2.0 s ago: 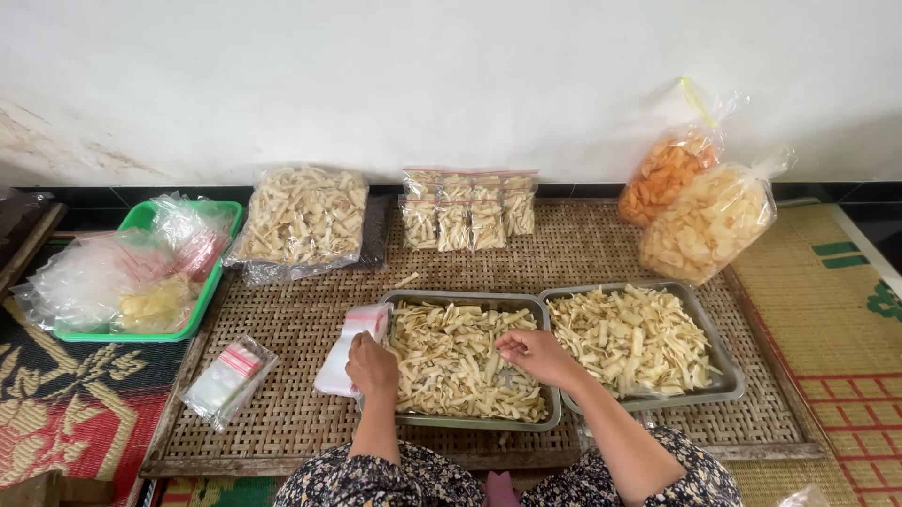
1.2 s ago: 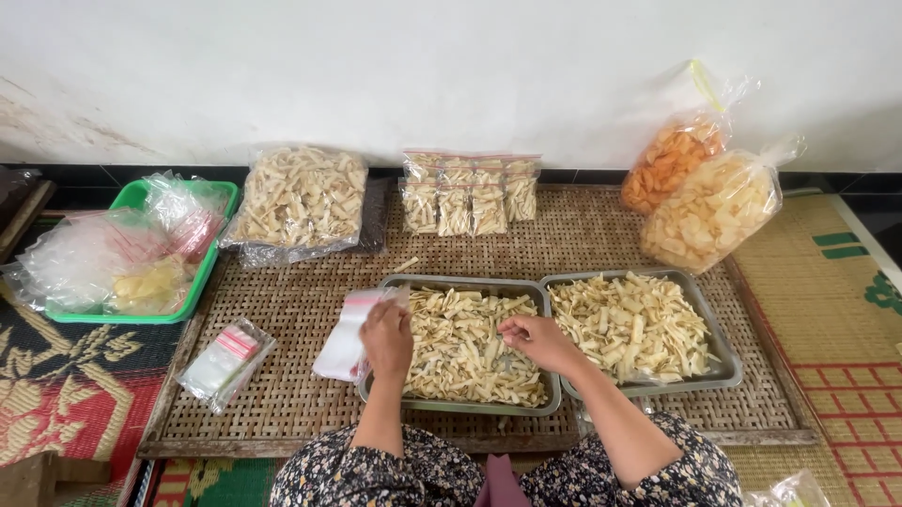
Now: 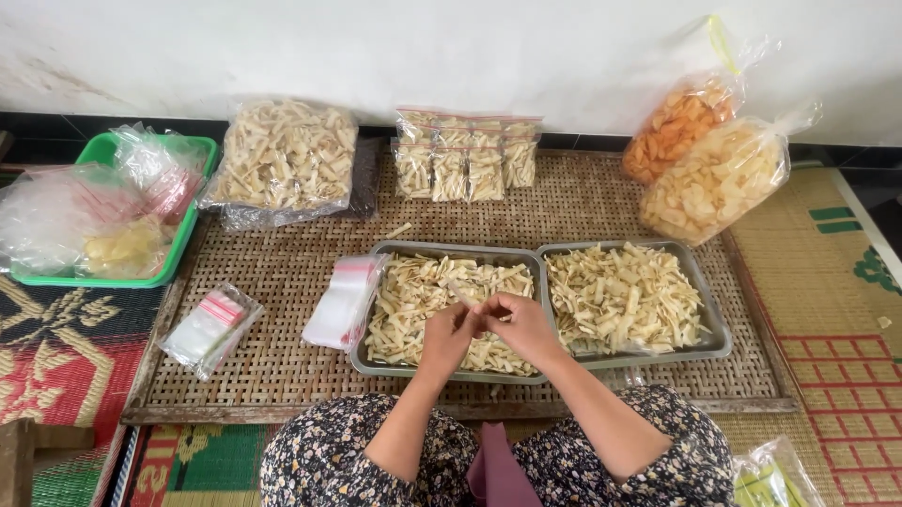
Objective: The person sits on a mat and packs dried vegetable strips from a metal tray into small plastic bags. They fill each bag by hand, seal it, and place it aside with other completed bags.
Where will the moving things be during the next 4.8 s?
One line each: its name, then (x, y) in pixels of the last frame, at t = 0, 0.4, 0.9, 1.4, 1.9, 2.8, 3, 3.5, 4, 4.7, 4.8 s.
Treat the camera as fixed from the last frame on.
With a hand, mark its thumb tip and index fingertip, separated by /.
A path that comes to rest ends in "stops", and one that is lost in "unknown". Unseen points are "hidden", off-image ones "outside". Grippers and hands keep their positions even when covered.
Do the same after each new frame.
small clear zip bag with red seal: (475, 300) (472, 281) (481, 296) (481, 299) (477, 297) (479, 297) (481, 296) (472, 296) (474, 284) (486, 284) (492, 280)
left hand: (483, 305)/(484, 324) (488, 311)/(492, 325) (481, 315)/(496, 310) (478, 313)/(483, 324) (476, 310)/(483, 326) (472, 308)/(482, 328) (477, 309)/(483, 328) (468, 317)/(464, 332) (456, 304)/(453, 312) (480, 311)/(474, 318) (494, 314)/(486, 318)
right hand: (473, 320)/(475, 315) (483, 328)/(491, 324) (487, 319)/(490, 318) (484, 325)/(490, 328) (484, 319)/(485, 329) (487, 313)/(487, 324) (486, 312)/(490, 323) (492, 314)/(496, 326) (484, 310)/(474, 303) (482, 345)/(477, 323) (489, 342)/(486, 332)

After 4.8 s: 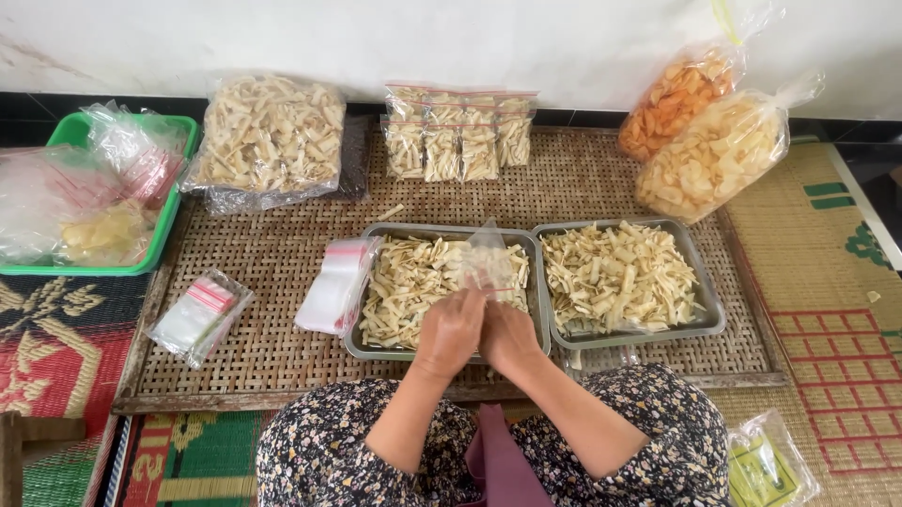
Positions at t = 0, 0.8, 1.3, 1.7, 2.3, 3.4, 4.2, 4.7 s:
small clear zip bag with red seal: (486, 262) (462, 277) (463, 269) (454, 274) (453, 271) (452, 288) (472, 287) (469, 306)
left hand: (489, 297)/(481, 301) (422, 266)/(434, 269) (417, 263)/(420, 267) (403, 261)/(406, 264) (400, 261)/(410, 265) (496, 313)/(480, 265) (498, 306)/(504, 287) (487, 329)/(486, 286)
right hand: (485, 325)/(481, 315) (492, 274)/(470, 276) (488, 289)/(477, 279) (474, 297)/(472, 285) (476, 308)/(479, 283) (465, 332)/(464, 307) (450, 372)/(469, 315) (467, 351)/(473, 320)

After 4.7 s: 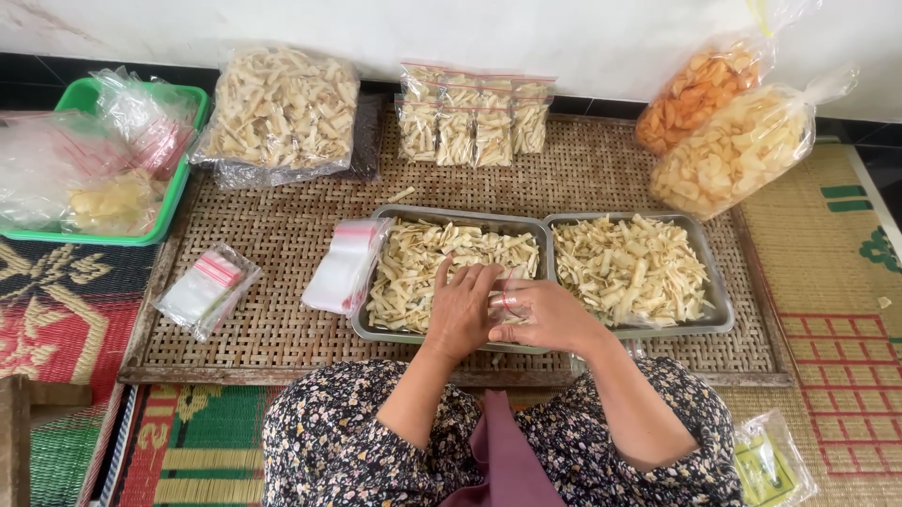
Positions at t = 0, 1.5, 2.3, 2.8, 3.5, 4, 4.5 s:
small clear zip bag with red seal: (482, 292) (416, 258) (427, 247) (428, 249) (433, 255) (450, 261) (459, 267)
left hand: (497, 316)/(499, 272) (444, 270)/(411, 231) (454, 254)/(422, 222) (456, 255)/(423, 224) (461, 263)/(430, 230) (478, 277)/(438, 230) (475, 279)/(452, 233)
right hand: (480, 337)/(486, 306) (426, 328)/(424, 291) (419, 264)/(417, 236) (449, 280)/(452, 267) (523, 295)/(512, 293) (527, 316)/(518, 310) (513, 279)/(515, 266)

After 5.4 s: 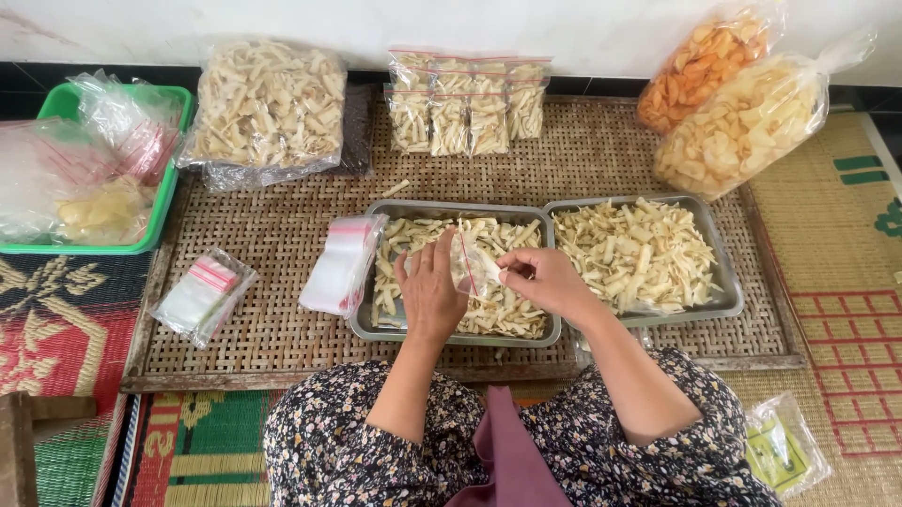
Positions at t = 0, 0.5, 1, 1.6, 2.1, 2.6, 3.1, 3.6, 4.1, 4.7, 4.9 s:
small clear zip bag with red seal: (459, 265) (462, 271) (463, 270) (467, 257) (449, 238) (448, 244) (435, 244) (438, 242) (421, 246) stops
left hand: (467, 282)/(450, 233) (476, 287)/(469, 238) (478, 283)/(473, 240) (472, 285)/(447, 228) (414, 247)/(428, 230) (451, 260)/(449, 238) (404, 251)/(421, 246) (434, 254)/(433, 242) (413, 250)/(421, 247) (403, 250)/(413, 247) (404, 250)/(411, 245)
right hand: (504, 278)/(497, 271) (492, 275)/(488, 266) (474, 292)/(477, 254) (481, 278)/(476, 242) (485, 275)/(475, 254) (465, 300)/(476, 305) (470, 291)/(464, 285) (462, 301)/(465, 293) (486, 285)/(456, 295) (493, 326)/(485, 308) (498, 314)/(497, 311)

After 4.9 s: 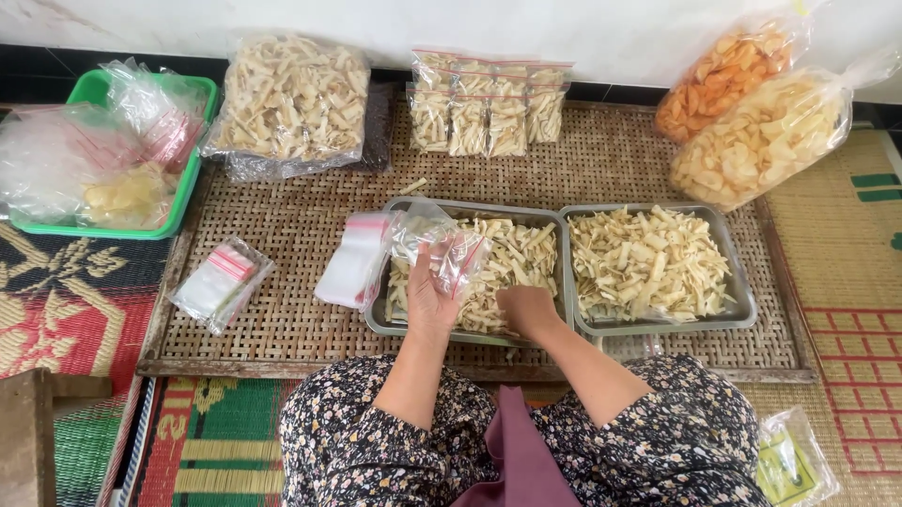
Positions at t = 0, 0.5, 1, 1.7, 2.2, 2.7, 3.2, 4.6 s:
small clear zip bag with red seal: (437, 245) (437, 247) (441, 248) (483, 244) (490, 253) (472, 248) (469, 249) (454, 249)
left hand: (423, 246)/(429, 242) (418, 246)/(423, 238) (428, 252)/(431, 244) (502, 271)/(501, 265) (443, 252)/(455, 252) (433, 255)/(442, 249) (426, 257)/(441, 253) (414, 265)/(428, 264)
right hand: (509, 316)/(508, 312) (515, 278)/(509, 274) (498, 284)/(499, 282) (505, 284)/(493, 274) (506, 288)/(515, 277) (544, 245)/(535, 241) (506, 321)/(491, 308) (526, 256)/(528, 252)

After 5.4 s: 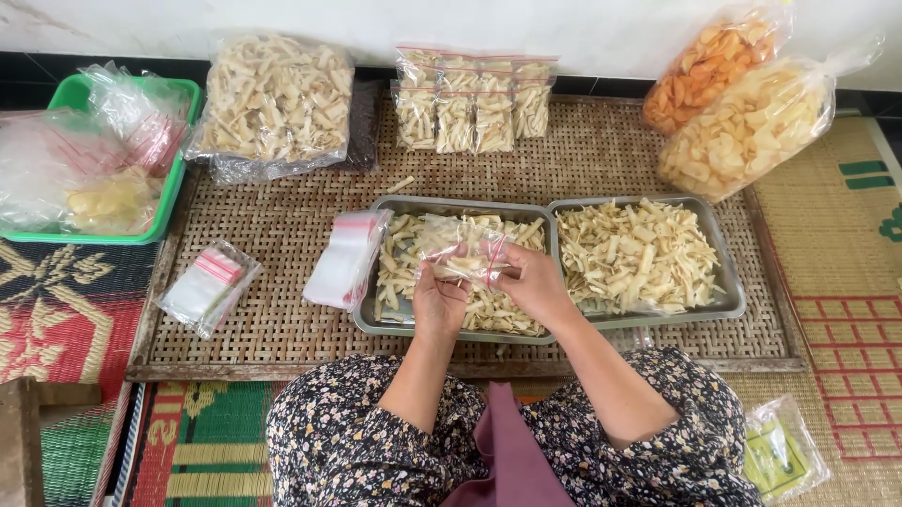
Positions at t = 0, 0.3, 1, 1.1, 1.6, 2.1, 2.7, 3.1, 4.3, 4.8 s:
small clear zip bag with red seal: (464, 253) (465, 251) (464, 246) (465, 246) (462, 247) (442, 248) (443, 247) (442, 247) (471, 247) (469, 248)
pale dried vegetable strip: hidden hidden hidden hidden hidden hidden hidden (518, 240) (487, 243) hidden
left hand: (420, 261)/(435, 256) (419, 264)/(436, 256) (417, 258)/(443, 242) (418, 258)/(444, 242) (447, 262)/(456, 254) (422, 262)/(432, 254) (422, 255)/(435, 247) (417, 259)/(431, 251) (463, 258)/(469, 243) (466, 260)/(475, 255)
right hand: (487, 277)/(495, 247) (491, 272)/(489, 267) (482, 268)/(485, 272) (487, 270)/(488, 274) (480, 280)/(488, 286) (507, 268)/(502, 258) (511, 309)/(507, 303) (517, 249)/(518, 241) (496, 244)/(497, 231) (478, 266)/(469, 257)

